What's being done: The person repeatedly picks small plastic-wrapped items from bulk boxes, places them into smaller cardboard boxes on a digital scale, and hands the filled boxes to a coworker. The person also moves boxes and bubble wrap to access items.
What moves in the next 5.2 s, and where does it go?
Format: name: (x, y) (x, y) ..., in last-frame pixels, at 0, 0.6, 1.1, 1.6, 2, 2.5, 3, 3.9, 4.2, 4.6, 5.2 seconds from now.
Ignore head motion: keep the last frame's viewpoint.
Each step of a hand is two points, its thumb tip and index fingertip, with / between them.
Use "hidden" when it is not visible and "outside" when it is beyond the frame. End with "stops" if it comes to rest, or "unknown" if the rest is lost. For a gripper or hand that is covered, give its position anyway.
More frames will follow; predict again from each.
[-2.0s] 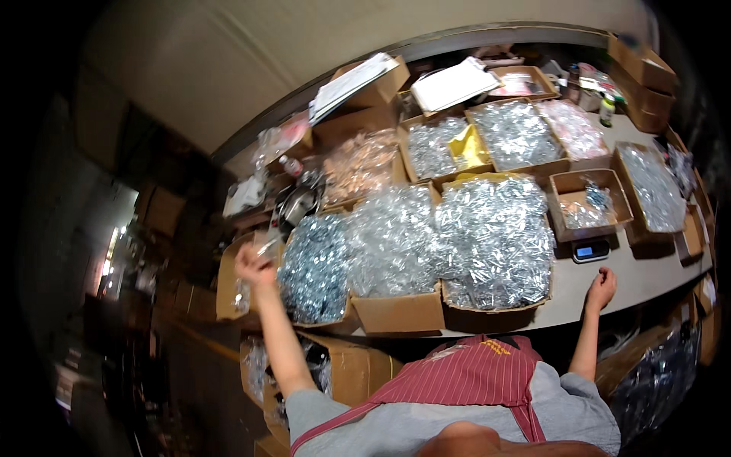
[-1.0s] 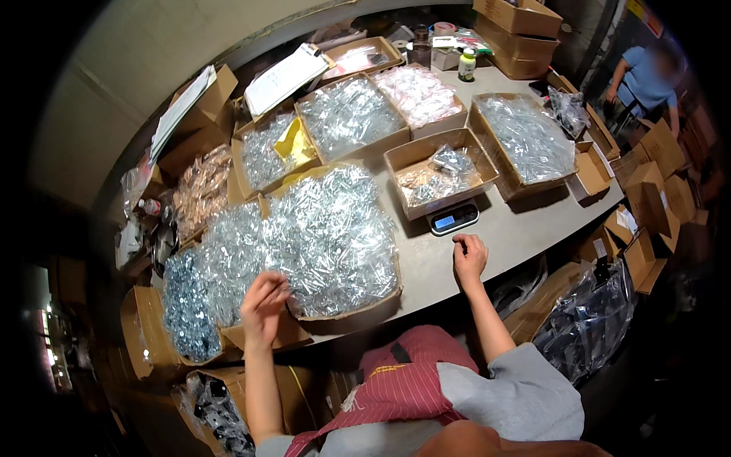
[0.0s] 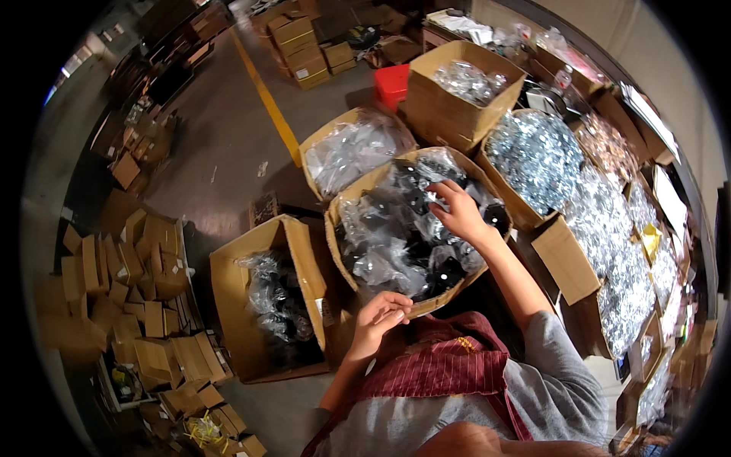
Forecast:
large clear bag of metal parts: hidden hidden (346, 160) (349, 149) (445, 175) (562, 265) (648, 342) stops
bunch of plastic-wrapped black brackets: hidden hidden hidden hidden hidden hidden hidden (399, 209) (344, 208) (348, 235) (374, 226)
left hand: (403, 314)/(406, 302) (382, 286)/(389, 281) (349, 186)/(344, 184) (338, 163)/(341, 162) (435, 179)/(442, 178) (435, 250)/(436, 214) (437, 243)/(431, 204) (391, 190)/(400, 187) (325, 193)/(330, 178) (332, 216)/(343, 215) (398, 241)/(385, 214)
right hand: (435, 208)/(431, 190) (405, 220)/(403, 199) (412, 217)/(405, 199) (412, 207)/(409, 190) (436, 207)/(442, 173) (586, 283)/(579, 274) (634, 294)/(631, 286) (477, 188)/(468, 181) (439, 196)/(428, 181) (419, 206)/(405, 197) (394, 201)/(388, 206)

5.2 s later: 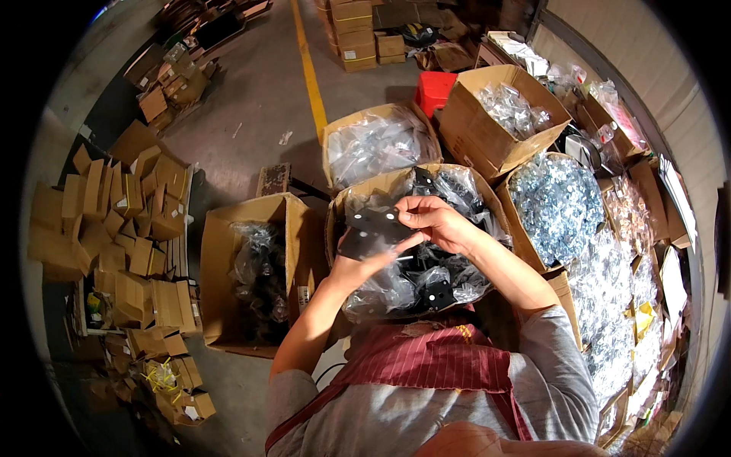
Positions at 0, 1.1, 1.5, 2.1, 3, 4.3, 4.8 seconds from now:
shallow cardboard weighing box: (608, 419) (608, 419) (608, 419) (608, 419) (608, 419) outside outside
large clear bag of metal parts: (611, 414) (611, 414) (611, 414) (611, 414) (611, 414) outside outside
bunch of plastic-wrapped black brackets: (375, 232) (359, 234) (358, 235) (490, 340) (593, 426) (632, 416) outside
left hand: (395, 253)/(390, 222) (349, 219)/(360, 216) (352, 220)/(358, 214) (476, 366)/(500, 336) (597, 427)/(599, 419) (647, 407)/(642, 404) outside
right hand: (402, 212)/(395, 215) (414, 177)/(435, 174) (451, 170)/(453, 170) (499, 363)/(521, 343) outside outside outside

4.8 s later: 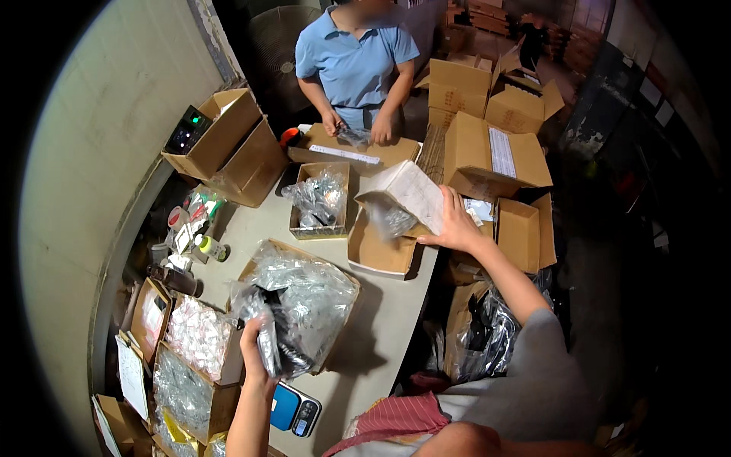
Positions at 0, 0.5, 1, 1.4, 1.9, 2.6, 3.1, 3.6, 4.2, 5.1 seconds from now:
shallow cardboard weighing box: (402, 199) (398, 209) (420, 181) (451, 181) (456, 208) (275, 380) (274, 446) (261, 444) (258, 444) (264, 391)
bunch of plastic-wrapped black brackets: (274, 331) (292, 306) (334, 273) (377, 242) (387, 238) stops
left hand: (256, 314)/(279, 316) (285, 284)/(298, 286) (331, 247)/(345, 258) (372, 228)/(375, 235) (371, 246)/(351, 225) (232, 408)/(249, 407) outside/(261, 447) outside/(260, 452) outside (253, 415)/(258, 412)
right hand: (421, 241)/(443, 185) (428, 234)/(432, 189) (456, 226)/(482, 188) (482, 217)/(504, 194) (502, 247)/(500, 234) (334, 378)/(319, 343) (310, 439)/(303, 415) outside outside (336, 382)/(331, 362)

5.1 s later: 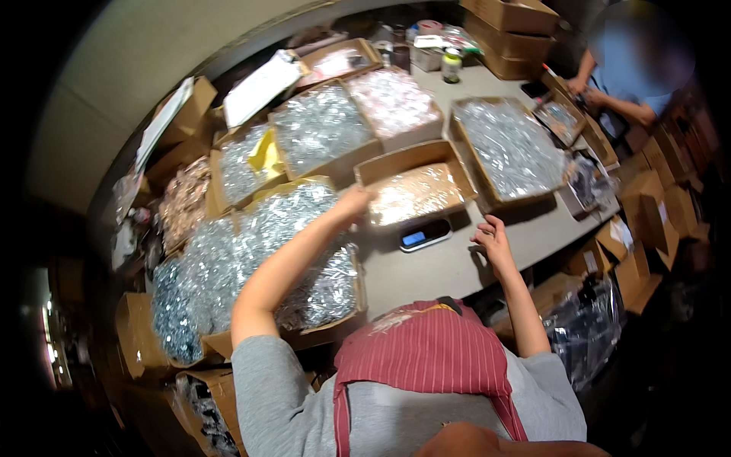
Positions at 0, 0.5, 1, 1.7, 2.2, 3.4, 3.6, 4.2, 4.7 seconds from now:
small bag of copper-colored parts: hidden hidden (186, 187) (238, 162) (394, 202) stops
left hand: (376, 194)/(376, 198) (220, 192)/(213, 185) (188, 182)/(189, 186) (239, 153)/(243, 151) (340, 133)/(331, 116) (418, 165)/(411, 165) (454, 152)/(453, 144) (481, 125)/(484, 128) (316, 220)/(302, 197)
right hand: (480, 234)/(487, 218) (471, 245)/(469, 234) (474, 255)/(473, 243) (473, 255)/(473, 246) (471, 253)/(471, 245) (470, 256)/(467, 248) stops

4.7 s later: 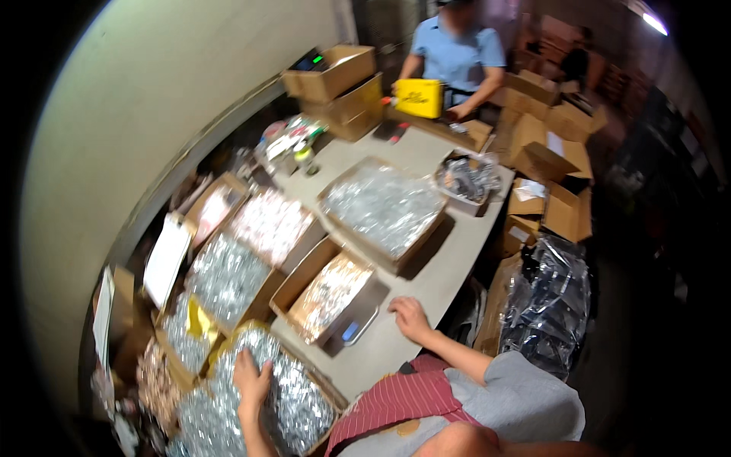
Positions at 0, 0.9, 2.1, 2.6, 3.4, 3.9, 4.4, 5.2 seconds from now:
small clear bag of silver screws: (254, 355) (301, 300) (348, 278) (348, 278) (348, 278) hidden hidden hidden
small bag of bluish metal fasteners: hidden hidden hidden outside outside (319, 291) (324, 279) (324, 279)
left hand: (265, 361)/(244, 348) (247, 337)/(243, 320) (218, 434)/(212, 435) outside (191, 454)/(189, 455) (313, 298)/(297, 288) (166, 454)/(157, 453) outside

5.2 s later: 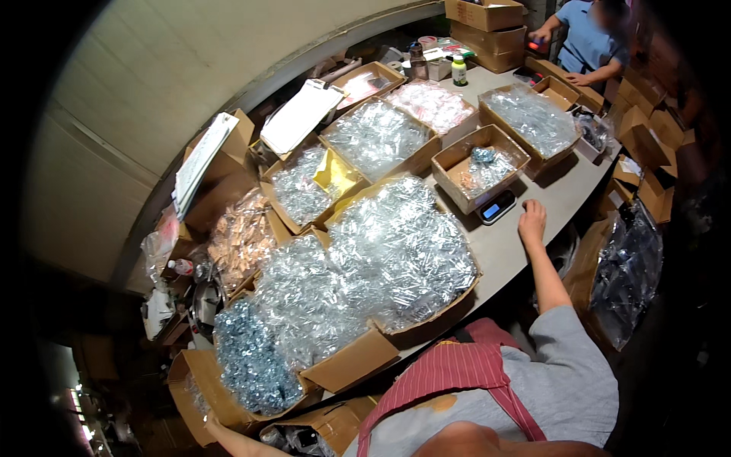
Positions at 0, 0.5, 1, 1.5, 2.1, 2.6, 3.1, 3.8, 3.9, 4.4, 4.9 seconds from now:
small clear bag of metal pins: hidden (207, 397) (205, 335) (389, 215) (467, 276) hidden hidden hidden hidden hidden hidden
large clear bag of metal parts: hidden hidden hidden hidden hidden hidden outside outside outside outside (413, 338)
left hand: (214, 407)/(217, 416) (199, 398)/(197, 399) (203, 354)/(198, 338) (373, 215)/(370, 201) (461, 273)/(463, 263) outside outside outside outside outside (361, 430)/(339, 426)
right hand: (527, 214)/(525, 205) (541, 210)/(539, 200) (528, 210)/(525, 200) (524, 216)/(520, 208) (523, 217)/(518, 210) (499, 232)/(490, 227) outside (334, 455)/(325, 454) outside outside (431, 322)/(426, 326)

